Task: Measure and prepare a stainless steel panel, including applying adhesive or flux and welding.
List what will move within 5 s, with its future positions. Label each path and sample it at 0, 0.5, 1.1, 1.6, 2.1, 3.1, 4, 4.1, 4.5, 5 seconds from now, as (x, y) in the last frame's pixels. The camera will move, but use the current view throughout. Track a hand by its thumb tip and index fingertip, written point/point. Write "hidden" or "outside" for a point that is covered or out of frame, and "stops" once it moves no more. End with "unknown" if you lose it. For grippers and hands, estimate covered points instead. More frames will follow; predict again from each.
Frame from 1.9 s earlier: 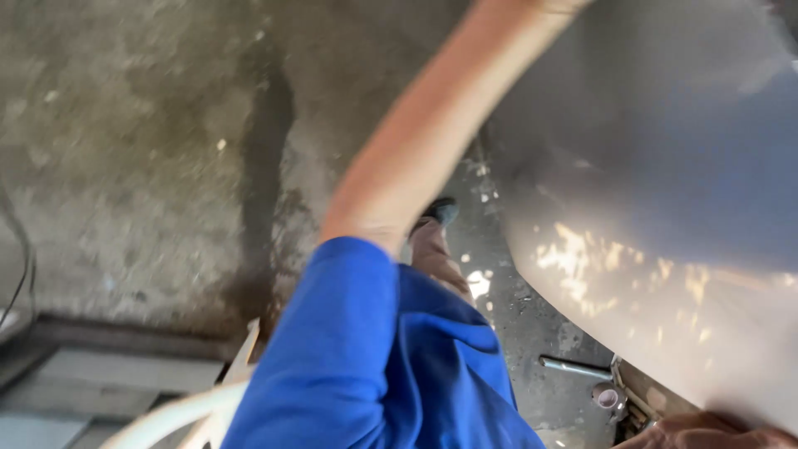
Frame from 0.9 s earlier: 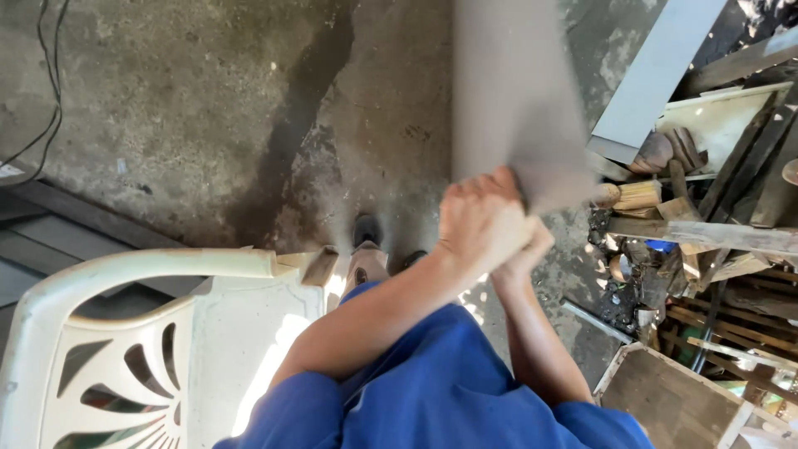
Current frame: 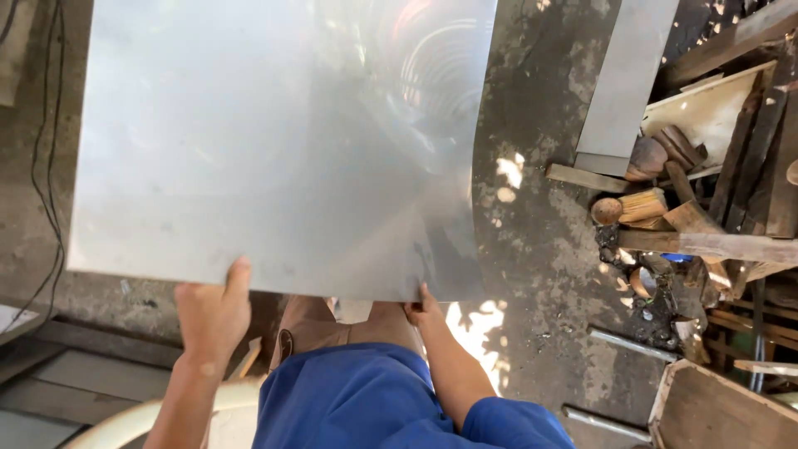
large stainless steel sheet: (287, 137) (280, 133) (306, 120) (284, 116) (246, 140) (214, 174) (180, 168) (188, 173) (201, 193) (195, 208)
left hand: (243, 259)/(239, 269) (172, 274)/(171, 293) (148, 269)/(143, 299) (117, 259)/(113, 275) (84, 259)/(79, 271) (18, 260)/(1, 276) (17, 286)/(1, 303) (26, 290)/(11, 307) (44, 295)/(45, 307) (90, 313)/(74, 331)
right hand: (425, 277)/(414, 280) (441, 288)/(437, 292) (430, 319)/(430, 329) (384, 313)/(380, 326) (324, 325)/(320, 333) (277, 341)/(271, 355) (251, 341)/(246, 353) (257, 339)/(251, 350) (274, 342)/(268, 352) (258, 364)/(251, 369)

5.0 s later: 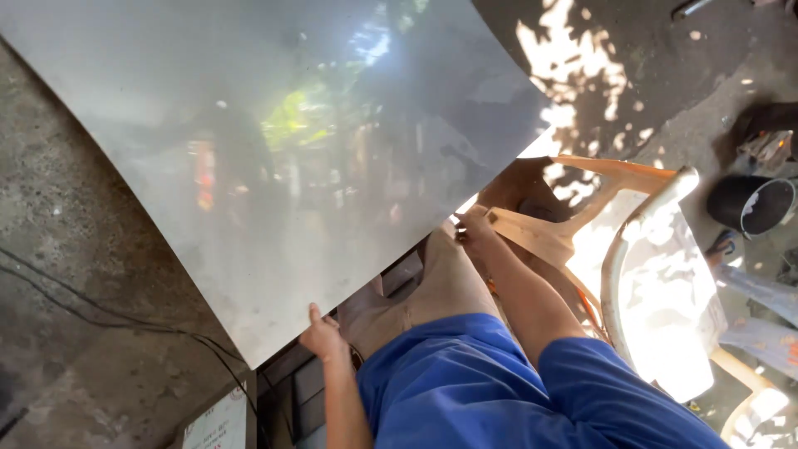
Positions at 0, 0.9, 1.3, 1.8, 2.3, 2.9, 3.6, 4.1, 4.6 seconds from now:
large stainless steel sheet: (281, 125) (249, 127) (264, 88) (220, 81) (270, 112) (259, 101) outside stops
left hand: (311, 307)/(322, 327) (235, 344)/(265, 341) (237, 322)/(237, 336) (271, 320)/(263, 338) (282, 316)/(273, 334) (116, 303)/(103, 319) (98, 324)/(82, 341) outside (38, 433)/(53, 423)
right hand: (454, 218)/(454, 226) (353, 267)/(349, 268) (353, 270)/(352, 269) (316, 314)/(308, 329) (296, 328)/(295, 342) (308, 325)/(303, 336) (241, 389)/(244, 384) (287, 385)/(288, 380) (241, 351)/(248, 348)

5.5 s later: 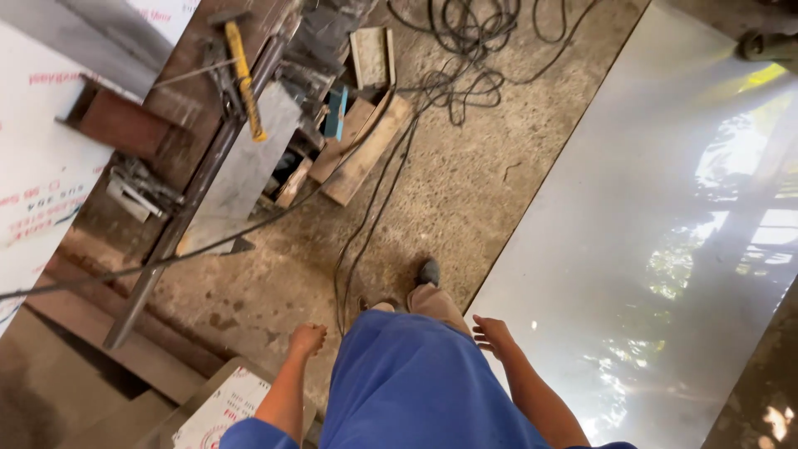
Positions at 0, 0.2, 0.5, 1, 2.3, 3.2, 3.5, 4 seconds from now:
tape measure with yellow blade: hidden hidden hidden hidden outside (38, 145) (69, 155) hidden
left hand: (327, 316)/(323, 325) (371, 310)/(371, 310) (380, 295)/(378, 289) (341, 256)/(342, 266) (15, 70)/outside (26, 96)/(17, 99) (79, 143)/(49, 159) outside
right hand: (473, 313)/(472, 321) (502, 300)/(500, 307) (517, 302)/(512, 309) (476, 225)/(476, 232) (48, 68)/(35, 59) outside (54, 16)/(52, 7) (96, 76)/(90, 45)

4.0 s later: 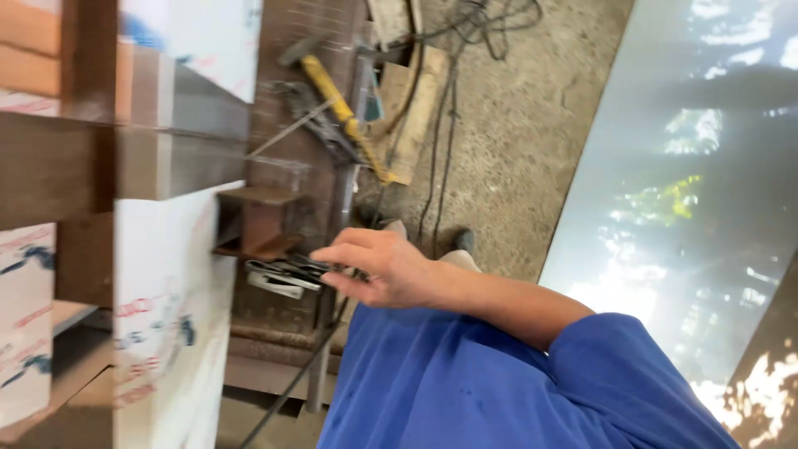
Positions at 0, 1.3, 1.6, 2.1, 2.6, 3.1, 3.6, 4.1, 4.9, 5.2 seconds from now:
tape measure with yellow blade: hidden (651, 297) (610, 264) (613, 274) (589, 270) (578, 267) stops
left hand: (55, 347)/(56, 285) (391, 71)/(385, 69) (549, 203)/(548, 204) (548, 194)/(546, 195) (555, 234)/(554, 231) (554, 233)/(550, 229) (557, 228)/(552, 224) stops
right hand: (330, 283)/(318, 259) (609, 286)/(606, 270) (601, 260)/(595, 257) (602, 269)/(598, 267) (588, 272)/(585, 271) stops

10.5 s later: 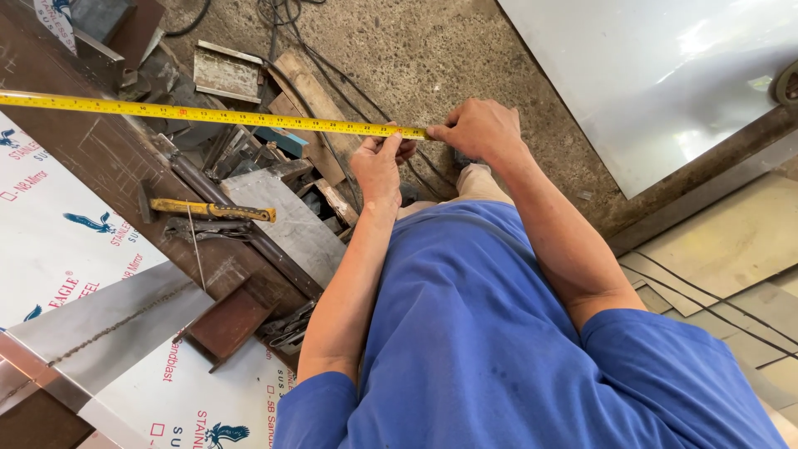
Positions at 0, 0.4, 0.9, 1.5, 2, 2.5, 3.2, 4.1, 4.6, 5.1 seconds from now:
tape measure with yellow blade: (433, 132) (431, 134) (430, 134) (429, 133) (419, 131) (418, 131) (421, 132) (419, 135) (503, 181) (567, 259)
left hand: (395, 133)/(395, 125) (397, 133)/(395, 126) (400, 132)/(395, 128) (400, 131)/(396, 126) (405, 130)/(401, 124) (395, 131)/(401, 123) (402, 135)/(404, 123) (410, 135)/(404, 128) (367, 114)/(362, 111) (403, 104)/(405, 101)
right hand: (428, 135)/(448, 133) (428, 135)/(446, 134) (427, 135)/(446, 135) (428, 133)/(445, 133) (419, 132)/(436, 131) (416, 131)/(435, 131) (420, 131)/(439, 134) (423, 142)/(437, 137) (503, 205)/(485, 173) (566, 270)/(552, 243)

